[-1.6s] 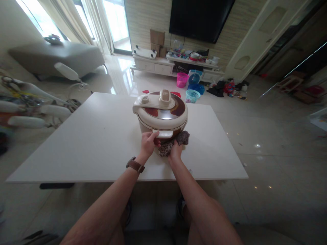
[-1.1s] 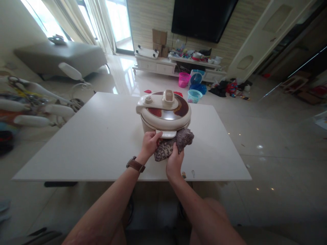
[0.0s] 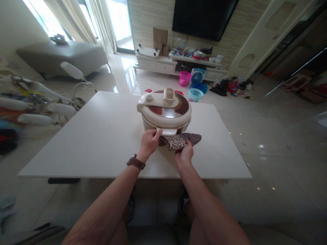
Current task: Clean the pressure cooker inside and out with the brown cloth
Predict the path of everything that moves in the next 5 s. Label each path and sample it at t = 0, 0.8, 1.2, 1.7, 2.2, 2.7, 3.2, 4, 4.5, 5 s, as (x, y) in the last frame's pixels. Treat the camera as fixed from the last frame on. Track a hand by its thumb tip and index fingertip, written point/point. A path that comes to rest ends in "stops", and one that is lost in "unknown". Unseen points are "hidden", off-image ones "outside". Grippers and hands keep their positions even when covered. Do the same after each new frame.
cream and brown pressure cooker: (166, 116) (166, 116) (166, 116) (166, 116) (165, 117) (161, 123) (151, 127) (169, 118) (177, 112) (177, 112)
brown patterned cloth: (180, 141) (188, 131) (191, 118) (194, 119) (193, 126) (198, 130) (189, 126) (200, 124) (221, 123) (173, 127)
left hand: (161, 129)/(156, 141) (161, 129)/(159, 142) (162, 128)/(162, 142) (163, 128)/(165, 144) (174, 129)/(176, 138) (146, 139)/(143, 146) (118, 131)/(117, 135) (142, 120)/(144, 119) (161, 139)/(162, 140) (176, 148)/(176, 137)
right hand: (185, 139)/(185, 137) (187, 131)/(188, 127) (181, 131)/(185, 120) (190, 123)/(193, 117) (193, 127)/(194, 124) (200, 128)/(200, 126) (191, 124)/(189, 122) (200, 123)/(197, 119) (229, 126)/(224, 118) (180, 127)/(185, 120)

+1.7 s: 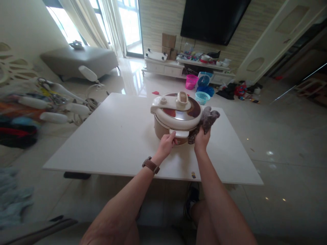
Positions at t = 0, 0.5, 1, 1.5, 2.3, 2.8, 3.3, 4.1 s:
cream and brown pressure cooker: (177, 118) (177, 119) (175, 125) (165, 129) (183, 121) (200, 116) stops
brown patterned cloth: (205, 122) (203, 129) (208, 133) (199, 129) (210, 127) (233, 127) (187, 129) (172, 110)
left hand: (176, 129)/(177, 145) (186, 131)/(187, 140) (159, 140)/(156, 147) (134, 131)/(132, 135) (155, 122)/(156, 120) (174, 140)/(174, 141) (189, 149)/(188, 139) (180, 128)/(177, 113)
right hand: (201, 125)/(204, 120) (203, 130)/(204, 127) (210, 131)/(210, 129) (201, 127)/(199, 125) (210, 126)/(207, 122) (241, 130)/(236, 122) (196, 129)/(199, 122) (188, 140)/(188, 142)

